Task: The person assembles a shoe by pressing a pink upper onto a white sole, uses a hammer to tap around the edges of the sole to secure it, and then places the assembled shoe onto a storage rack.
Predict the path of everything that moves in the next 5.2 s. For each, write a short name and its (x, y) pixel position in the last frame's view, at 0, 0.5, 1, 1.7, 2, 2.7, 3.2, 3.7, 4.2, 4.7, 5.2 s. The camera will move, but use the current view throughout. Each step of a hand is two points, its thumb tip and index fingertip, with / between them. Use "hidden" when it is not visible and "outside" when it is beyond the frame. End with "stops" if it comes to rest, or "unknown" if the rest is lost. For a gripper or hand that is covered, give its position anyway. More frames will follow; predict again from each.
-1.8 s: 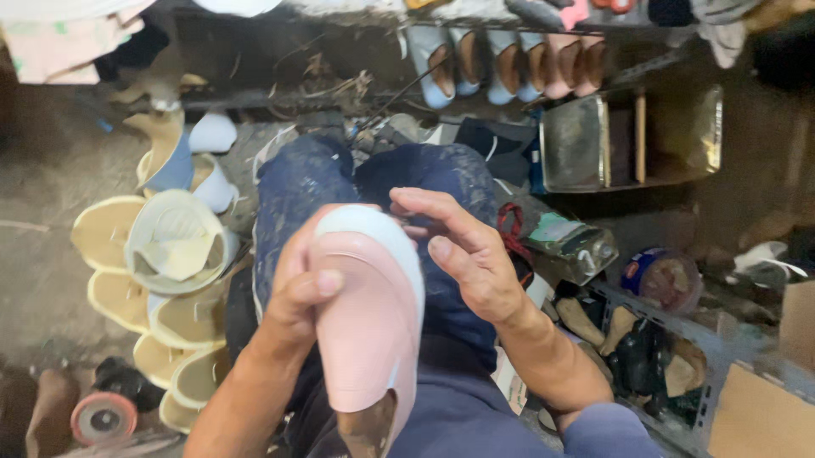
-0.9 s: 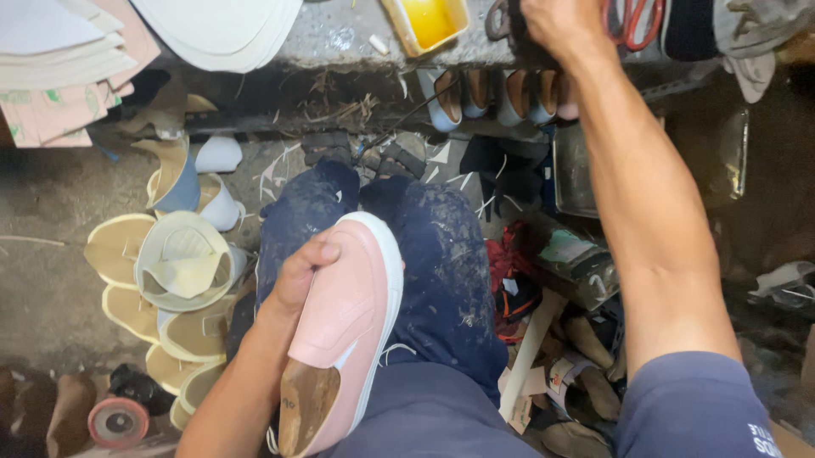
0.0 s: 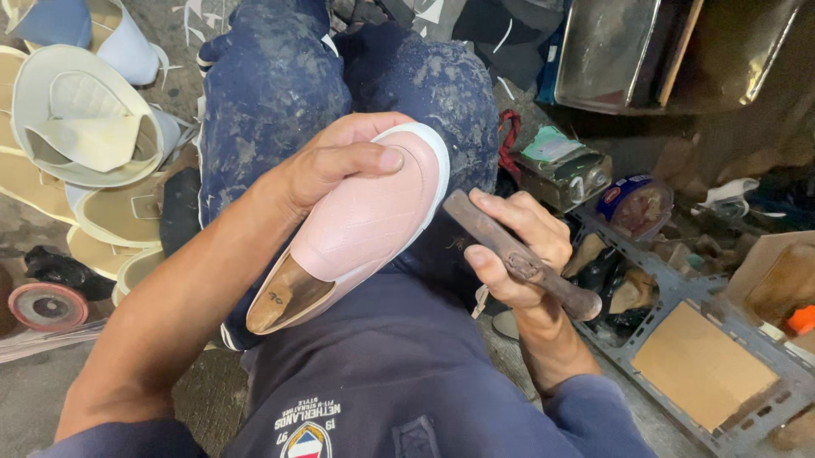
pink slip-on shoe with white sole: (354, 229) (350, 228) (356, 232) (356, 234) (356, 230) (363, 240) (356, 240) (357, 237) (362, 240) (360, 228) (382, 179)
cobbler's hammer with wooden handle: (522, 258) (499, 252) (511, 222) (523, 237) (519, 229) (524, 193) (541, 218) (536, 205) (533, 174) (644, 198) (562, 281)
left hand: (399, 156)/(429, 145) (396, 156)/(428, 145) (406, 170)/(434, 153) (404, 168)/(436, 150) (403, 169)/(434, 150) (414, 178)/(435, 157) (409, 190)/(439, 158) (413, 185)/(441, 155) (421, 189)/(444, 156) (386, 295)/(357, 124) (385, 251)/(394, 121)
right hand: (464, 253)/(474, 196) (452, 253)/(459, 207) (457, 230)/(457, 202) (471, 235)/(474, 194) (468, 234)/(469, 196) (463, 214)/(455, 185) (481, 229)/(477, 188) (477, 223)/(474, 185) (474, 207)/(464, 179) (584, 178)/(573, 121) (512, 234)/(521, 197)

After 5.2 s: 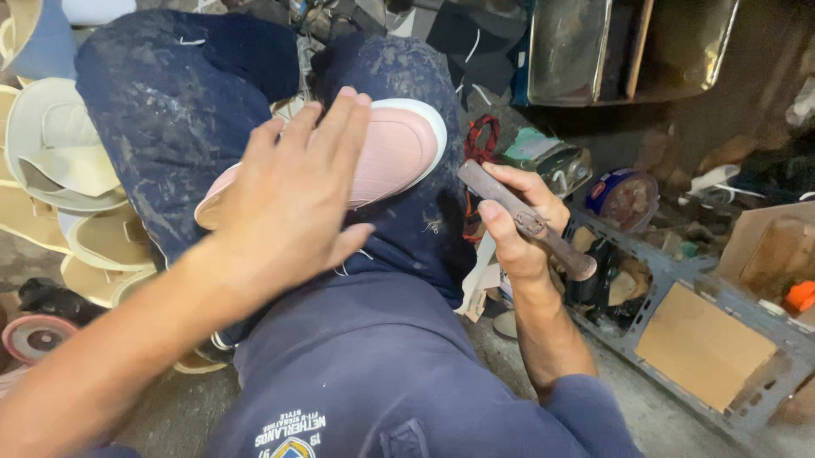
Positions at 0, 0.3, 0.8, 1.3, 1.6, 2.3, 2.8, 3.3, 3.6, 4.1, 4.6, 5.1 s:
pink slip-on shoe with white sole: (357, 159) (324, 158) (324, 154) (323, 157) (325, 157) (336, 160) (334, 159) (330, 155) (321, 149) stops
cobbler's hammer with wooden handle: (527, 221) (513, 211) (509, 206) (529, 173) (536, 172) (540, 208) (536, 195) (553, 124) (626, 186) (536, 229) (539, 201) (556, 177)
left hand: (368, 233)/(362, 100) (412, 193)/(379, 72) (410, 194)/(385, 79) (405, 184)/(382, 82) (406, 190)/(385, 81) (417, 197)/(406, 89) (413, 194)/(404, 94) (417, 185)/(405, 89) (396, 201)/(425, 115) (409, 210)/(425, 115) (411, 196)/(428, 118) (411, 208)/(432, 123)
right hand: (487, 203)/(493, 170) (469, 190)/(481, 155) (459, 179)/(472, 152) (456, 167)/(458, 136) (455, 163)/(454, 139) (482, 190)/(492, 157) (471, 184)/(475, 154) (474, 151)/(466, 137) (562, 175)/(557, 138) (479, 212)/(485, 180) (476, 199)/(471, 171) (482, 198)/(470, 169)

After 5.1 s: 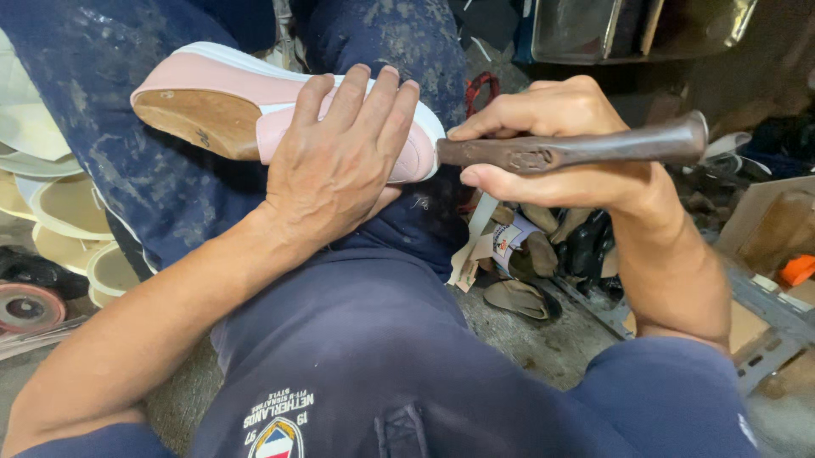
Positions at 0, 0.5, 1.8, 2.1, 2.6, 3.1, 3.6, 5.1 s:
pink slip-on shoe with white sole: (283, 112) (287, 114) (288, 113) (296, 111) (300, 112) (304, 116) stops
cobbler's hammer with wooden handle: (554, 153) (544, 180) (533, 58) (557, 153) (541, 178) (417, 236) stops
left hand: (390, 182)/(411, 82) (390, 180)/(413, 81) (409, 133)/(419, 87) (414, 156)/(420, 159) (423, 143)/(440, 137) (408, 182)/(402, 78) (435, 173)/(401, 78) (431, 174)/(412, 97)
right hand: (466, 175)/(454, 140) (467, 180)/(467, 138) (464, 115)/(448, 99) (525, 147)/(510, 120) (513, 169)/(498, 141) (393, 270)/(415, 241) (428, 250)/(448, 160) (532, 101)/(537, 17)

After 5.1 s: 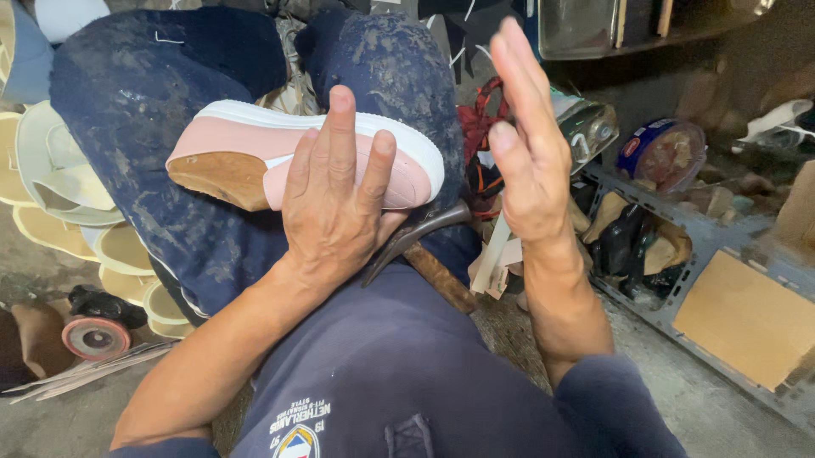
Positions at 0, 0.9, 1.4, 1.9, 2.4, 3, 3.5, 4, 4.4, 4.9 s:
pink slip-on shoe with white sole: (306, 158) (311, 159) (311, 159) (311, 159) (311, 159) (291, 187) (267, 160) (256, 172) (73, 264) (234, 248)
cobbler's hammer with wooden handle: (424, 254) (424, 254) (424, 254) (424, 254) (424, 254) (429, 232) (432, 217) (456, 206) outside outside
left hand: (421, 202)/(387, 139) (411, 262)/(341, 259) (344, 211)/(282, 193) (344, 205)/(303, 168) (264, 255)/(254, 191) (137, 321)/(172, 159) (145, 166)/(208, 98) (136, 153)/(231, 97) outside/(15, 131) (124, 316)/(248, 150)
right hand: (499, 130)/(498, 47) (410, 221)/(420, 136) (434, 195)/(478, 118) (419, 242)/(436, 188) (469, 172)/(473, 97) (412, 277)/(423, 173) (426, 246)/(455, 235) (449, 230)/(461, 204) outside outside

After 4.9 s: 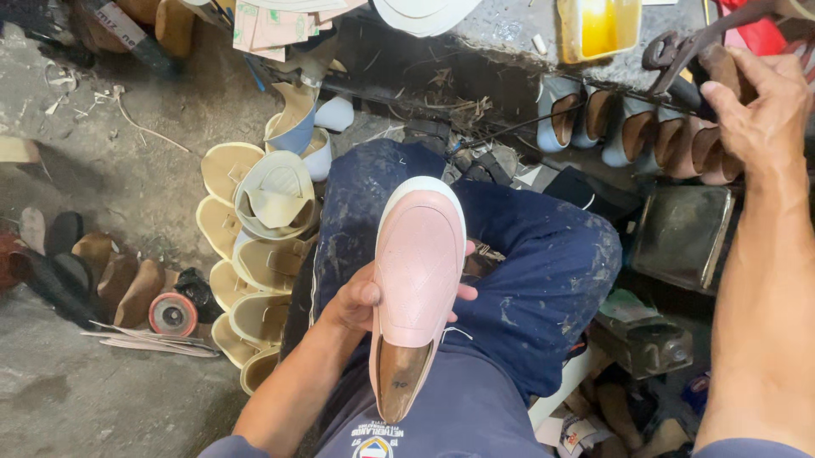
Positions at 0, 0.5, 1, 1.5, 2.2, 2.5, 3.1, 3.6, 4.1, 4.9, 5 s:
pink slip-on shoe with white sole: (415, 290) (431, 297) (438, 332) (420, 297) (397, 259) (389, 246) (380, 262) (437, 217) (453, 198) (469, 242) (462, 244)
cobbler's hammer with wooden handle: (716, 57) (707, 72) stops
thin dark metal hook rod: (509, 129) (509, 129) (509, 129) (509, 129) (509, 129) (509, 129) (513, 125) (505, 180) (516, 169) (517, 176) (517, 177)
left hand: (377, 295)/(456, 238) (396, 309)/(463, 249) (432, 364)/(480, 285) (365, 302)/(461, 256) (366, 232)/(407, 215) (358, 226)/(393, 214) (359, 222)/(391, 203) (454, 201)/(427, 152) (487, 185)/(460, 130) (500, 201)/(471, 192) (506, 182)/(484, 185)
right hand: (708, 88)/(726, 45) (623, 158)/(618, 167) (460, 340)/(444, 260) (605, 185)/(599, 171) (543, 113)/(542, 112) (535, 145)/(535, 144) (547, 109)/(542, 120) (477, 184)/(477, 177) (481, 163)/(476, 158) (499, 175)/(497, 180) (488, 185)/(489, 176)

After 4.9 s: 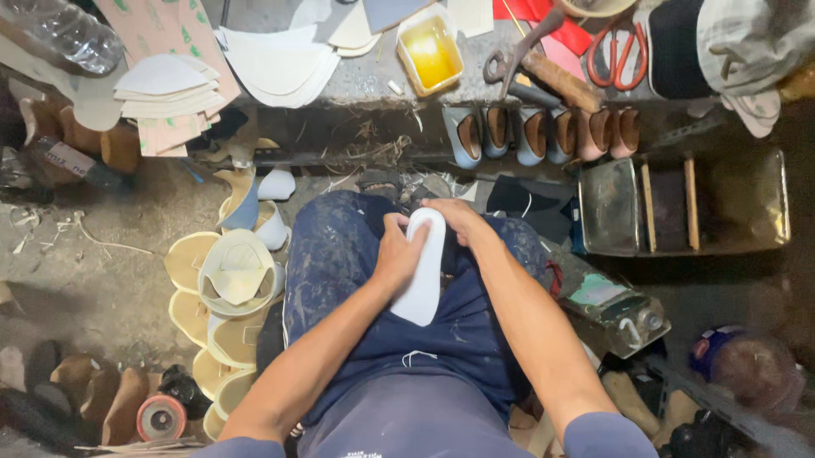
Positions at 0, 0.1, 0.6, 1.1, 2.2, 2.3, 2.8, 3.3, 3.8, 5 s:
pink slip-on shoe with white sole: (420, 267) (416, 270) (396, 248) (413, 246) (425, 264) (423, 264) (421, 277) (420, 275) (423, 271) (421, 284)
thin dark metal hook rod: (430, 194) (430, 195) (428, 198) (448, 191) hidden hidden hidden hidden hidden hidden
left hand: (429, 223)/(406, 222) (435, 204)/(421, 212) (394, 193)/(410, 199) (407, 193)/(424, 195) (437, 179)/(431, 204) (429, 183)/(432, 206) (422, 207)/(422, 219) (416, 202)/(420, 216) (417, 202)/(420, 219) (399, 275)/(432, 289)
right hand: (427, 200)/(430, 204) (418, 211)/(421, 203) (442, 217)/(442, 208) (430, 220)/(422, 216) (427, 206)/(432, 198) (429, 202)/(431, 202) (422, 212)/(413, 211) (420, 208)/(410, 207) (431, 206)/(417, 204) (412, 204)/(406, 213)

